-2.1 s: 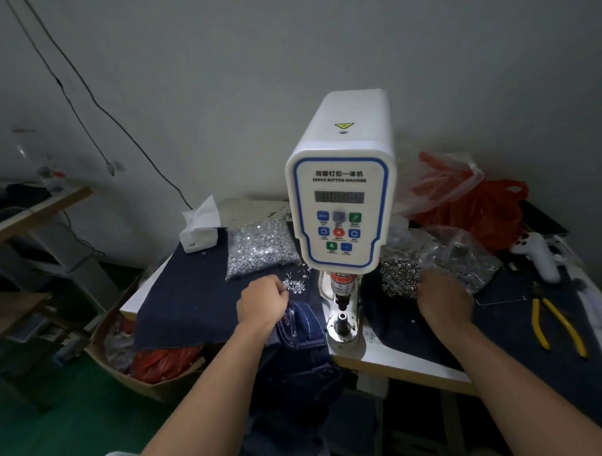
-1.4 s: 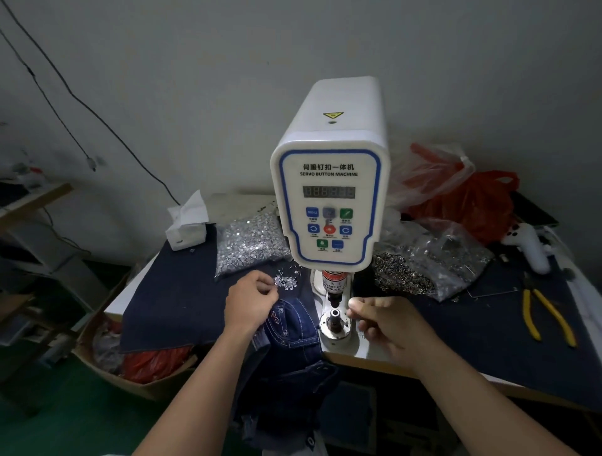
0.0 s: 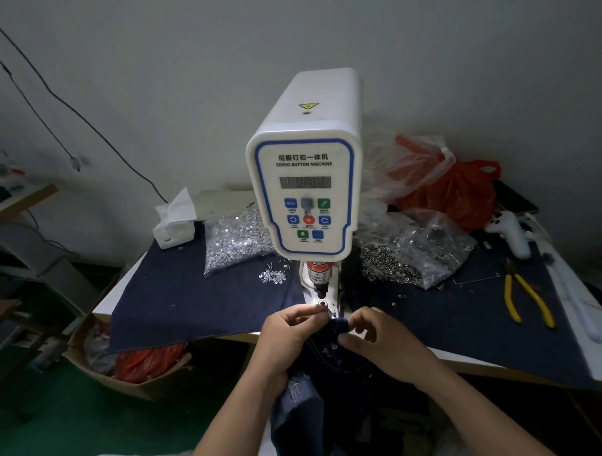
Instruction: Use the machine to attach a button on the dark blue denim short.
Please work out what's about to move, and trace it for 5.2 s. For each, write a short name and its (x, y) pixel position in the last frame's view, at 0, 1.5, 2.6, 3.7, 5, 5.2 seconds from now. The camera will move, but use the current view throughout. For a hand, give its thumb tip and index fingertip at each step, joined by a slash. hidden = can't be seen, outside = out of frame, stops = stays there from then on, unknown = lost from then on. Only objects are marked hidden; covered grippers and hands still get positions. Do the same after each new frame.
dark blue denim shorts: (322, 386) (318, 379) (317, 399) (340, 416) (321, 374) (326, 370)
small silver button tack: (325, 309) (314, 295) hidden hidden hidden hidden
left hand: (330, 314)/(328, 308) (311, 300)/(318, 295) (309, 343)/(321, 341) (309, 364)/(312, 354) (308, 309)/(311, 314) (311, 308)/(313, 313)
right hand: (339, 334)/(345, 331) (347, 322)/(356, 332) (337, 377)/(349, 369) (356, 368)/(344, 358) (339, 298)/(346, 313) (342, 298)/(344, 311)

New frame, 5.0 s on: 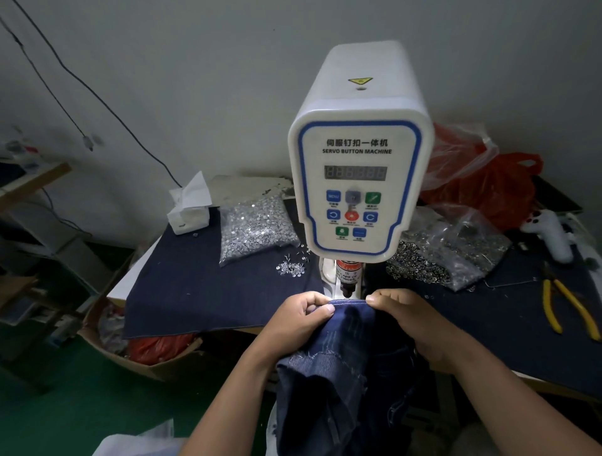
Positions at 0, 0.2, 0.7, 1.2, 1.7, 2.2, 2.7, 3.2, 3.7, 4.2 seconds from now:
dark blue denim shorts: (343, 376) (347, 373) (351, 374) (353, 375) (354, 374) (348, 386) (354, 399) (306, 365) stops
small metal button cap: hidden hidden hidden hidden hidden hidden hidden hidden (383, 286) (354, 295)
left hand: (330, 306)/(333, 312) (333, 306)/(335, 311) (333, 308)/(332, 309) (331, 308)/(331, 309) (332, 308)/(332, 308) (331, 319)/(336, 314) (314, 340)/(317, 335) (283, 270)/(282, 272) (279, 270)/(281, 273) (282, 278)/(282, 274)
right hand: (366, 298)/(376, 315) (369, 298)/(372, 312) (371, 300)/(368, 312) (370, 298)/(368, 315) (372, 301)/(368, 314) (377, 315)/(375, 325) (400, 278)/(392, 286) (433, 259)/(429, 273) (380, 291)/(381, 288) (351, 300)/(354, 302)

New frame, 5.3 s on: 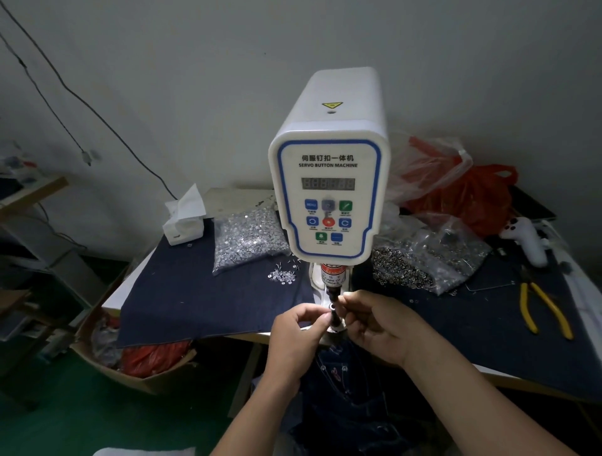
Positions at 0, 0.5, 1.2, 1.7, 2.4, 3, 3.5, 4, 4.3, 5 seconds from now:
dark blue denim shorts: (343, 395) (343, 395) (343, 395) (339, 381) (332, 417) (335, 410) (340, 372) (344, 363) (341, 367) (341, 369)
left hand: (330, 315)/(333, 314) (335, 305)/(334, 305) (335, 304)/(331, 304) (314, 309)/(321, 312) (323, 325)/(329, 333) (323, 339)/(320, 348) (320, 310)/(320, 318) (313, 308)/(316, 313) (313, 311)/(316, 314) (309, 310)/(312, 317)
right hand: (339, 299)/(335, 303) (372, 299)/(358, 305) (371, 297)/(356, 303) (368, 322)/(367, 333) (348, 376)/(359, 370) (343, 356)/(353, 351) (349, 312)/(348, 319) (349, 302)/(346, 313) (353, 306)/(348, 313) (354, 306)/(349, 311)

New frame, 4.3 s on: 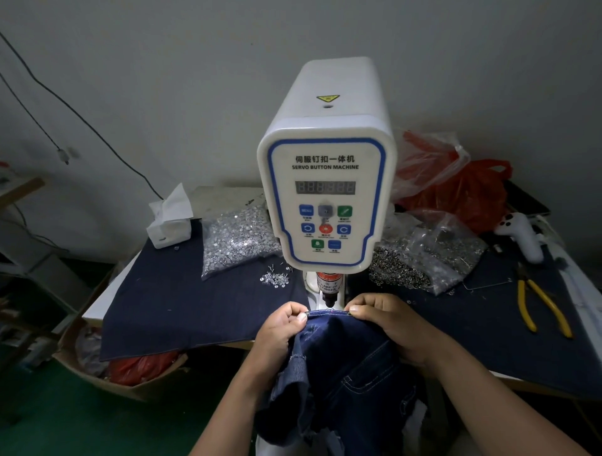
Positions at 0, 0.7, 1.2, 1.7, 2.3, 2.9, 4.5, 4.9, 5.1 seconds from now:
dark blue denim shorts: (340, 381) (341, 382) (342, 383) (334, 408) (413, 403) (408, 418) outside outside outside
left hand: (308, 317)/(312, 320) (304, 315)/(307, 324) (304, 316)/(307, 326) (321, 334)/(322, 330) (349, 385)/(356, 371) (297, 343)/(324, 375) (361, 304)/(356, 306) (415, 345)/(407, 340) (405, 353)/(399, 347)
right hand: (350, 311)/(345, 318) (351, 310)/(346, 316) (349, 309)/(343, 314) (337, 339)/(341, 351) (396, 338)/(379, 324) (394, 341)/(374, 331) outside outside outside

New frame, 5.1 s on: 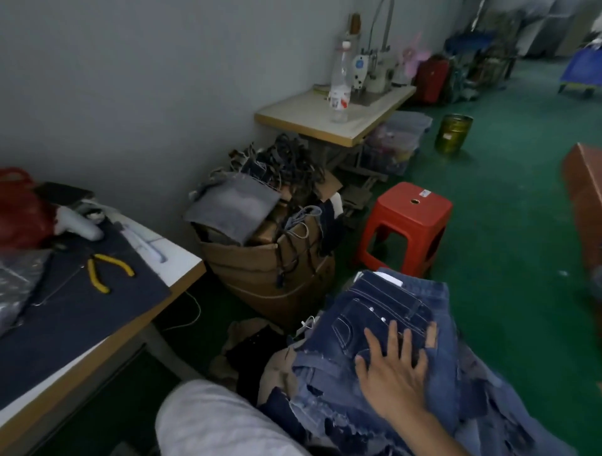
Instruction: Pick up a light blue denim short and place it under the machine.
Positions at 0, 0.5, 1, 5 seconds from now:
right hand: (359, 350)/(372, 324) outside unknown

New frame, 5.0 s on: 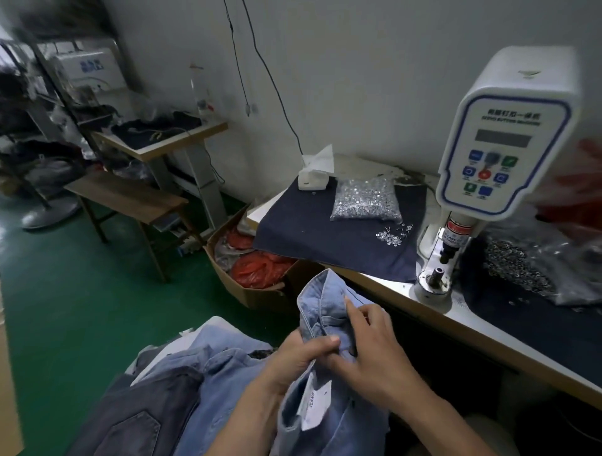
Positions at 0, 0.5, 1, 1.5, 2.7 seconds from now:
light blue denim shorts: (337, 376) (323, 365) (335, 365) (320, 359) (323, 371)
left hand: (340, 339)/(339, 325) (308, 319)/(317, 300) (266, 301)/(276, 289) (280, 292)/(292, 286) (292, 267)/(306, 276)
right hand: (321, 349)/(342, 290) (348, 340)/(372, 294) (399, 290)/(381, 294) (377, 299)/(381, 273) (336, 302)/(337, 303)

